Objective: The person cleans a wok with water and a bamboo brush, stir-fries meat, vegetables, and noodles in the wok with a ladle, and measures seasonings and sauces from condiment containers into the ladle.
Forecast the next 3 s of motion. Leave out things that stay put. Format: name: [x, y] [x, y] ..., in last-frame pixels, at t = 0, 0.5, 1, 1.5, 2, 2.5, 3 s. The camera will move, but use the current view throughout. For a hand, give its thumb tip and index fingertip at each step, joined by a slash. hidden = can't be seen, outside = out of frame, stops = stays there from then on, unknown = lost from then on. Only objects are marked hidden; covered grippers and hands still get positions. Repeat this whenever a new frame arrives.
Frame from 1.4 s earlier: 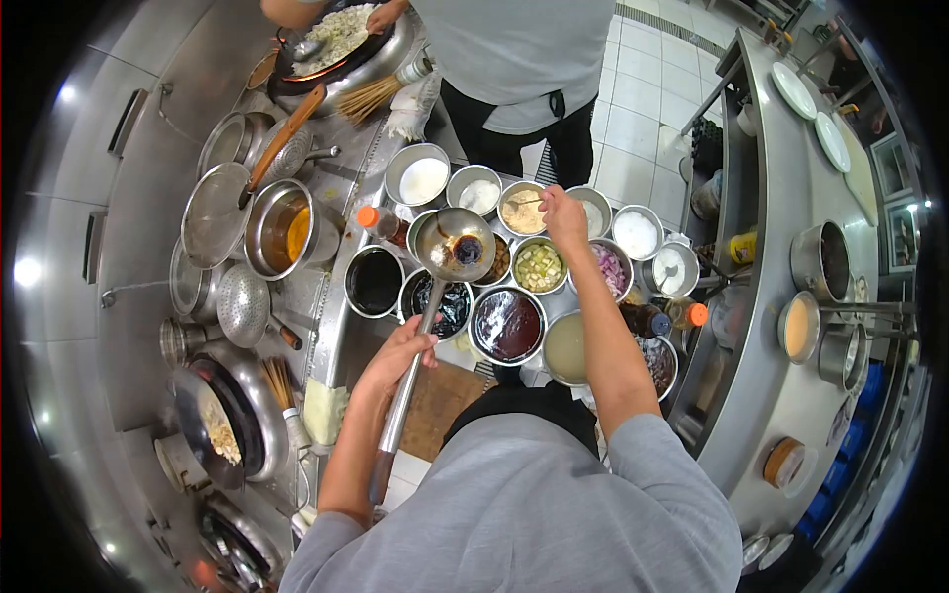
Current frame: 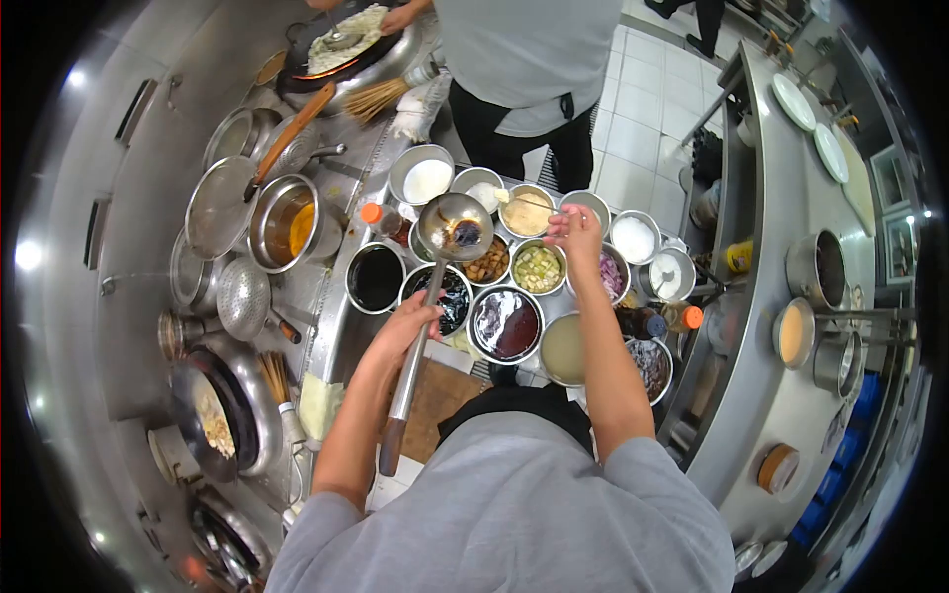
long-handled steel ladle: [434, 286] [416, 299] [401, 314] [408, 308] [411, 302] [410, 302] [385, 347]
small metal seasoning spoon: [531, 203] [507, 192] [485, 184] [482, 194] [470, 190] [522, 187] [617, 229]
left hand: [441, 307]/[446, 291] [422, 326]/[429, 307] [407, 345]/[413, 326] [413, 338]/[419, 319] [419, 322]/[424, 306] [413, 313]/[425, 299] [386, 382]/[397, 356]
right hand: [572, 205]/[562, 205] [507, 177]/[511, 178] [497, 170]/[498, 174] [496, 179]/[494, 182] [518, 180]/[508, 182] [569, 195]/[560, 191] [631, 220]/[626, 222]

